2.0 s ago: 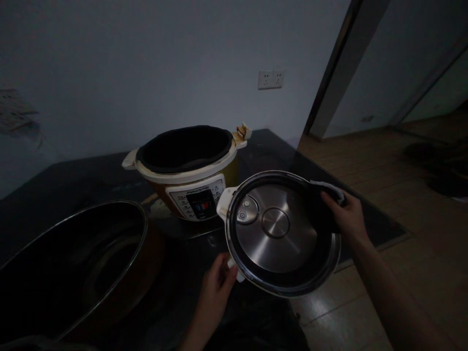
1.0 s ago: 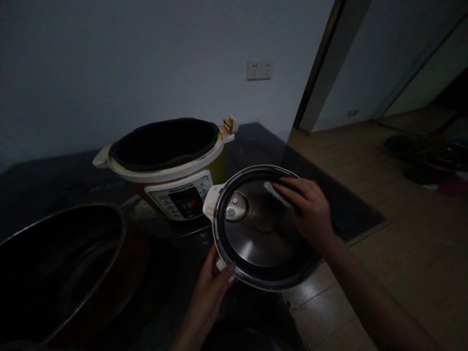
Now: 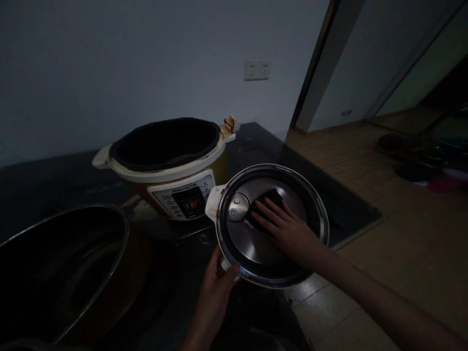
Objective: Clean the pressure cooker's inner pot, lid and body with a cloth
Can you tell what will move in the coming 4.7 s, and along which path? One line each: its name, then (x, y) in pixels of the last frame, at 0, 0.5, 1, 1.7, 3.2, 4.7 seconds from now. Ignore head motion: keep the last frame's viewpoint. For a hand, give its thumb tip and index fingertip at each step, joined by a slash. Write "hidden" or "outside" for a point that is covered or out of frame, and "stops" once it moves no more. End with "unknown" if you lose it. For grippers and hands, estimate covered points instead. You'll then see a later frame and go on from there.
dark cleaning cloth: (264, 209) (259, 211) (247, 222) (251, 223) (251, 218) (259, 202)
right hand: (270, 233)/(252, 219) (259, 234)/(247, 217) (251, 250)/(232, 238) (261, 246)/(241, 230) (267, 228)/(247, 216) (256, 222)/(252, 196)

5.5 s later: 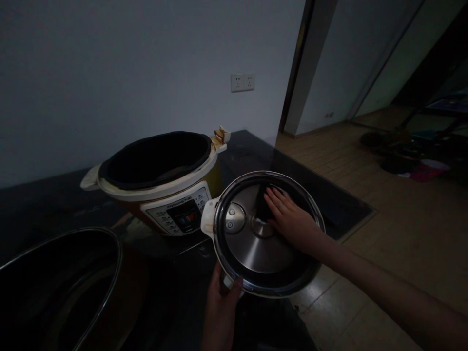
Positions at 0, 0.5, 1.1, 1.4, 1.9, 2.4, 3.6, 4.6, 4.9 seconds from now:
dark cleaning cloth: (269, 202) (291, 236) (261, 254) (247, 238) (259, 245) (285, 244) (271, 216) (260, 216) (268, 197)
right hand: (270, 217)/(264, 197) (287, 256)/(283, 239) (269, 283)/(246, 266) (249, 266)/(232, 250) (256, 282)/(241, 265) (281, 277)/(277, 247) (270, 255)/(258, 227) (270, 228)/(254, 222) (275, 201)/(263, 193)

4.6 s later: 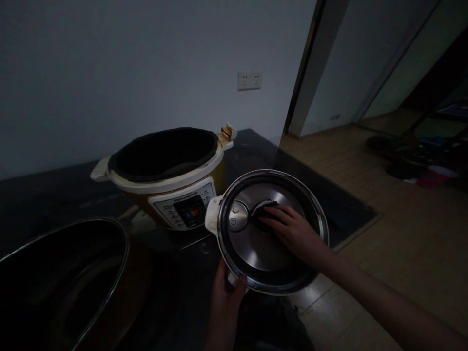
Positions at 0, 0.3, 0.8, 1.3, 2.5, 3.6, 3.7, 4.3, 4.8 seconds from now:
dark cleaning cloth: (264, 214) (273, 195) (231, 199) (238, 191) (232, 258) (259, 271) (263, 272) (285, 278) (310, 277)
left hand: (243, 270)/(232, 249) (242, 270)/(232, 250) (242, 270)/(232, 248) (244, 270)/(232, 248) (245, 277)/(234, 251) (234, 265)/(228, 248) stops
right hand: (274, 226)/(258, 220) (280, 199)/(269, 191) (239, 207)/(229, 202) (242, 196)/(236, 189) (237, 275)/(230, 271) (265, 293)/(253, 288) (271, 294)/(259, 289) (281, 295)/(267, 283) (312, 292)/(294, 284)

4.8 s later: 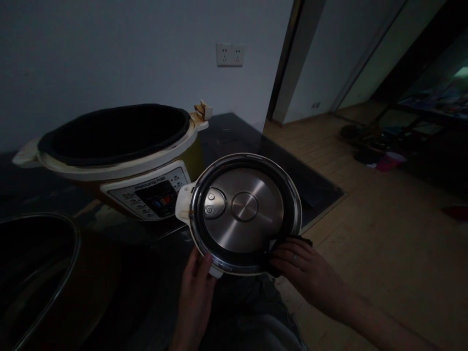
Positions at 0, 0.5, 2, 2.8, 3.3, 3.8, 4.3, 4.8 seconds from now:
dark cleaning cloth: (282, 253) (297, 203) (296, 191) (291, 184) (289, 180) (251, 148) (197, 177) (239, 149)
right hand: (283, 266)/(268, 261) (309, 212)/(290, 214) (298, 206)/(292, 207) (289, 203)/(287, 205) (291, 197)/(286, 197) (262, 170)/(255, 170) (220, 195)/(210, 196) (250, 168)/(238, 169)

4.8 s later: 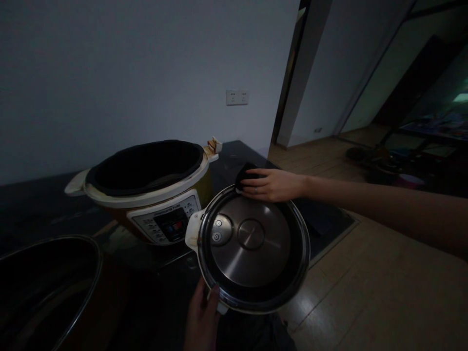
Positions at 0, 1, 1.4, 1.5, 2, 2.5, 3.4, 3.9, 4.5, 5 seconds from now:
dark cleaning cloth: (246, 178) (263, 177) (224, 188) (218, 194) (232, 190) (248, 187) (195, 224) (193, 257) (189, 261) (196, 223)
left hand: (214, 281)/(212, 266) (216, 280)/(215, 269) (215, 281)/(214, 270) (216, 281)/(214, 269) (217, 281)/(214, 267) (216, 281)/(213, 266) (215, 283)/(213, 266) (216, 284)/(216, 279) (216, 285)/(216, 277) (215, 283)/(212, 263)
right hand: (255, 196)/(244, 196) (270, 194)/(254, 193) (234, 209)/(222, 210) (228, 216)/(216, 217) (241, 204)/(227, 202) (255, 199)/(240, 193) (206, 234)/(189, 229) (204, 277)/(190, 272) (200, 278)/(186, 274) (204, 236)/(190, 228)

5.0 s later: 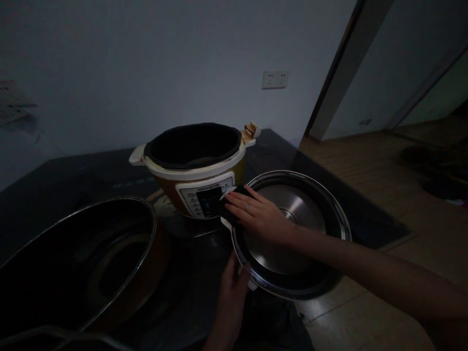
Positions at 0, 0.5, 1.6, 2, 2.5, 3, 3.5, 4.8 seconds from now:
round pressure cooker lid: (290, 233) (289, 232) (288, 231) (288, 231) (288, 230) (285, 229) (284, 229) (295, 247)
dark cleaning cloth: (232, 203) (224, 224) (264, 289) (254, 274) (265, 290) (310, 296) (357, 258) (367, 286)
left hand: (246, 261)/(241, 243) (245, 261)/(241, 245) (243, 257)/(241, 243) (237, 254)/(237, 245) (246, 257)/(240, 241) (248, 257)/(239, 241) (248, 256)/(236, 243) (255, 269)/(245, 247)
right hand: (238, 217)/(226, 207) (237, 237)/(220, 230) (286, 319)/(266, 312) (264, 302)/(246, 291) (281, 318)/(263, 310) (318, 322)/(306, 323) (377, 275)/(356, 256) (338, 252)/(324, 240)

